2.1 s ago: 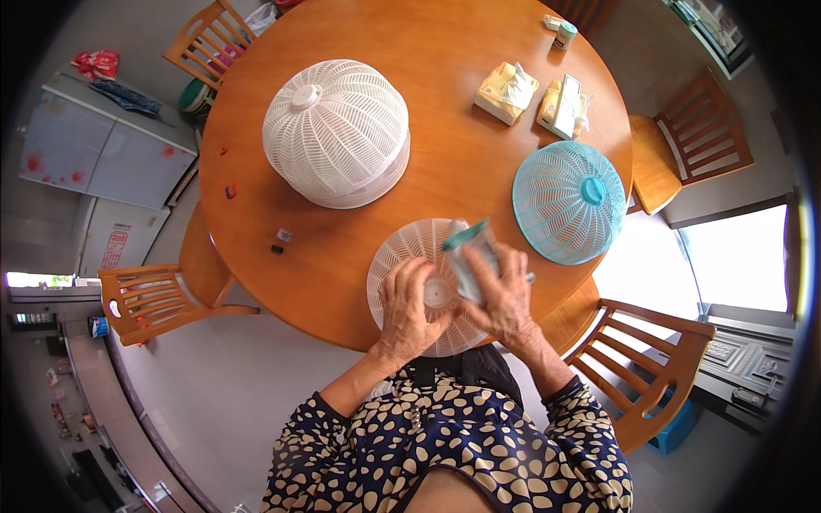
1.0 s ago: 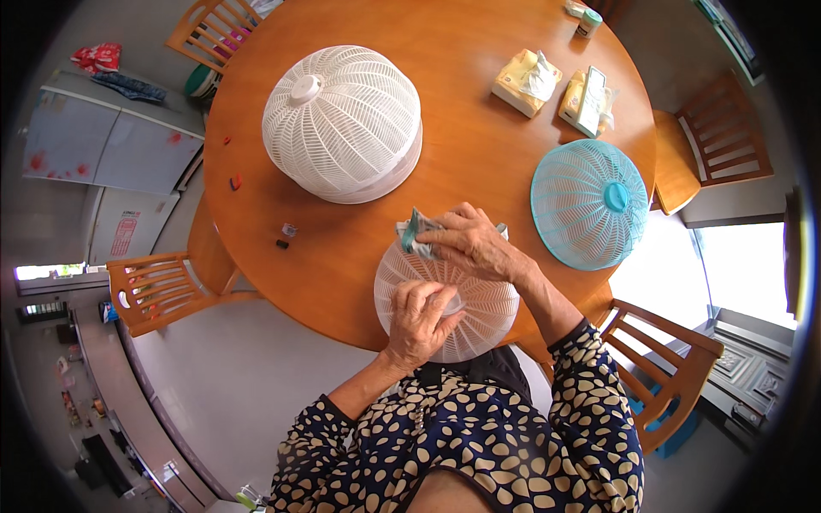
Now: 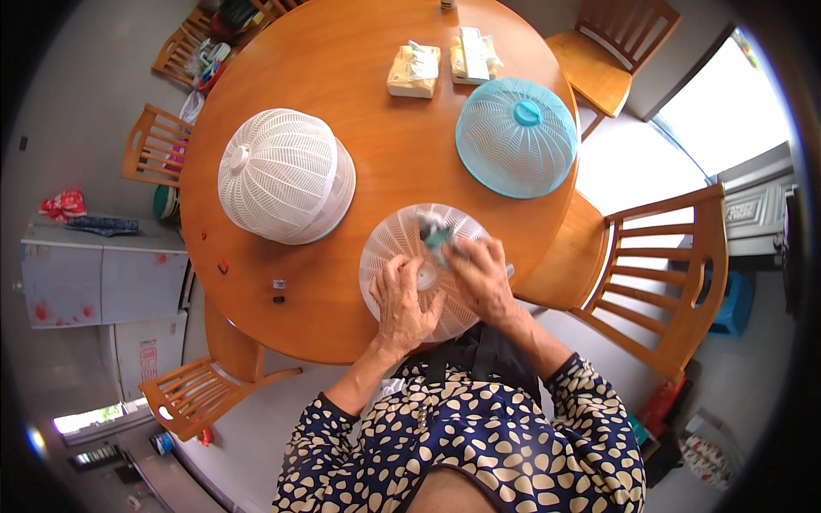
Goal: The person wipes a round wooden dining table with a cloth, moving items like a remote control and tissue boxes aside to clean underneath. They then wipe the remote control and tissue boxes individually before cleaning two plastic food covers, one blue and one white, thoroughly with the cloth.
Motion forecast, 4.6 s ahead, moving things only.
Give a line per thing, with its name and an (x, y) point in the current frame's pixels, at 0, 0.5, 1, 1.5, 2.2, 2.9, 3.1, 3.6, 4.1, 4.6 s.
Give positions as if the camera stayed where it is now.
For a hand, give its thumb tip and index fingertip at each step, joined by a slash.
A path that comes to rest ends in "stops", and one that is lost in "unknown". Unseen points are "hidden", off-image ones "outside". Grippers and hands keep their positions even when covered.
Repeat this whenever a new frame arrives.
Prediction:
teal and gray cloth: (446, 244) (501, 223) (470, 235) (478, 251) (471, 226) (416, 254) (404, 248) (403, 215) (375, 251) (380, 238)
translucent white mesh food cover: (426, 272) (431, 267) (434, 262) (436, 260) (410, 254) (412, 281) (412, 289) (411, 288) (420, 295) (418, 295)
left hand: (442, 291)/(422, 258) (439, 268)/(425, 244) (436, 265)/(426, 240) (431, 260)/(426, 255) (399, 264)/(389, 243) (421, 291)/(399, 273) (426, 304)/(404, 283) (427, 307)/(403, 285) (444, 313)/(422, 289) (447, 313)/(426, 287)
right hand: (456, 271)/(449, 250) (492, 246)/(498, 226) (468, 263)/(470, 242) (472, 280)/(476, 258) (478, 249)/(473, 235) (435, 276)/(416, 265) (423, 268)/(404, 254) (412, 220)/(407, 223) (391, 260)/(375, 257) (388, 236)/(386, 239)

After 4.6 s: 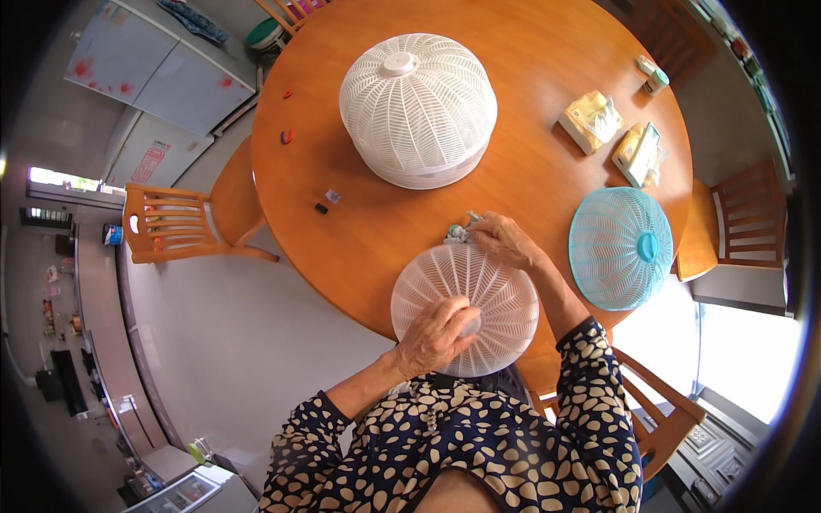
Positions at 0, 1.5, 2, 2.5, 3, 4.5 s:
teal and gray cloth: (463, 231) (542, 279) (538, 259) (509, 282) (548, 251) (535, 246)
translucent white mesh food cover: (464, 309) (462, 295) (473, 283) (478, 278) stops
left hand: (473, 339)/(478, 310) (470, 308)/(469, 282) (470, 302)/(488, 269) (478, 285)/(495, 263) (479, 285)/(495, 265) (477, 280)/(496, 259)
right hand: (472, 237)/(466, 235) (523, 302)/(536, 284) (526, 287)/(535, 265) (488, 307)/(501, 289) (537, 267)/(547, 254) (520, 264)/(533, 240)

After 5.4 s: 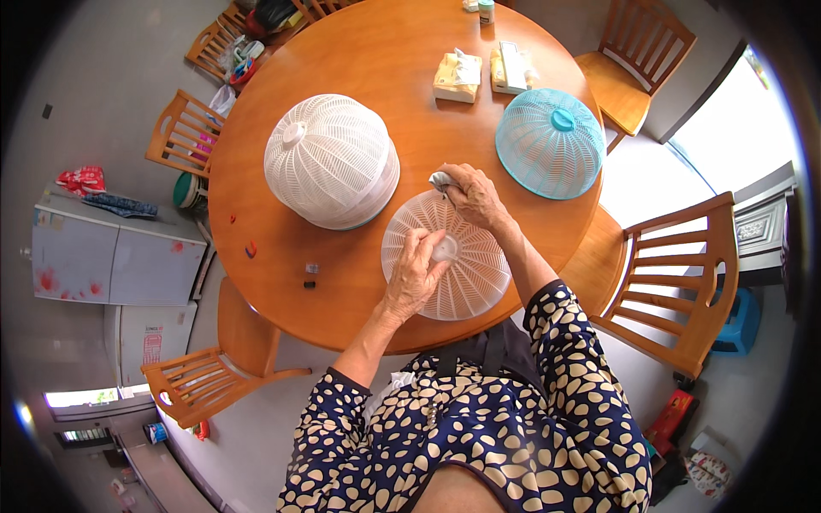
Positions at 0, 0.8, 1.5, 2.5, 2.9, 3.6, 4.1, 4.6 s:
teal and gray cloth: (443, 181) (469, 195) (486, 237) (483, 241) (519, 237) (504, 238) (486, 297) (496, 299)
translucent white mesh food cover: (446, 255) (444, 253) (447, 253) (447, 248) (449, 245) (456, 243) (459, 242) (461, 237)
left hand: (446, 265)/(443, 232) (446, 263)/(441, 230) (449, 254)/(432, 235) (459, 244)/(445, 210) (458, 242)/(448, 210) (462, 241)/(458, 214) (458, 242)/(451, 217) (463, 225)/(452, 230)
right hand: (451, 192)/(440, 176) (473, 213)/(469, 188) (476, 261)/(475, 230) (477, 261)/(485, 233) (518, 241)/(523, 226) (479, 263)/(492, 239) (474, 316)/(472, 303) (490, 311)/(497, 293)

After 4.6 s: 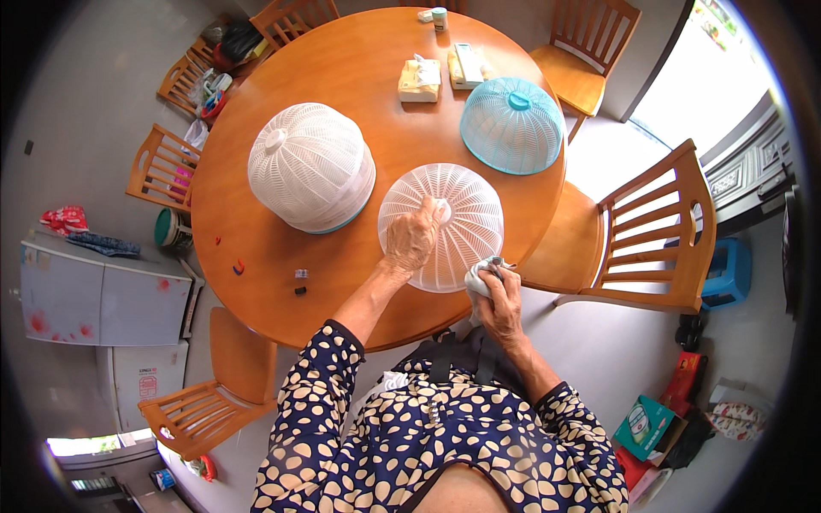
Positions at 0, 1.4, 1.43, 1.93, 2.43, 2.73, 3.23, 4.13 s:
teal and gray cloth: (482, 278) (502, 232) (502, 230) (499, 221) (500, 211) (500, 210) (508, 214) (411, 149)
translucent white mesh food cover: (440, 227) (430, 235) (430, 235) (430, 235) (430, 235) (430, 235) (431, 237) (310, 147)
stack of white mesh food covers: (310, 168) (310, 168) (310, 168) (307, 169) (305, 168) (298, 160) (292, 174) (292, 174)
left hand: (440, 211)/(430, 217) (436, 214)/(397, 195) (418, 207)/(376, 188) (342, 191)/(291, 157) (355, 196)/(309, 153) (348, 193)/(304, 148) (380, 242)/(348, 218) (255, 162)/(256, 172)
right hand: (479, 292)/(482, 271) (500, 215)/(491, 202) (499, 212)/(490, 199) (498, 212)/(489, 197) (501, 214)/(499, 195) (502, 213)/(500, 196) (506, 205)/(506, 197) (399, 114)/(393, 108)

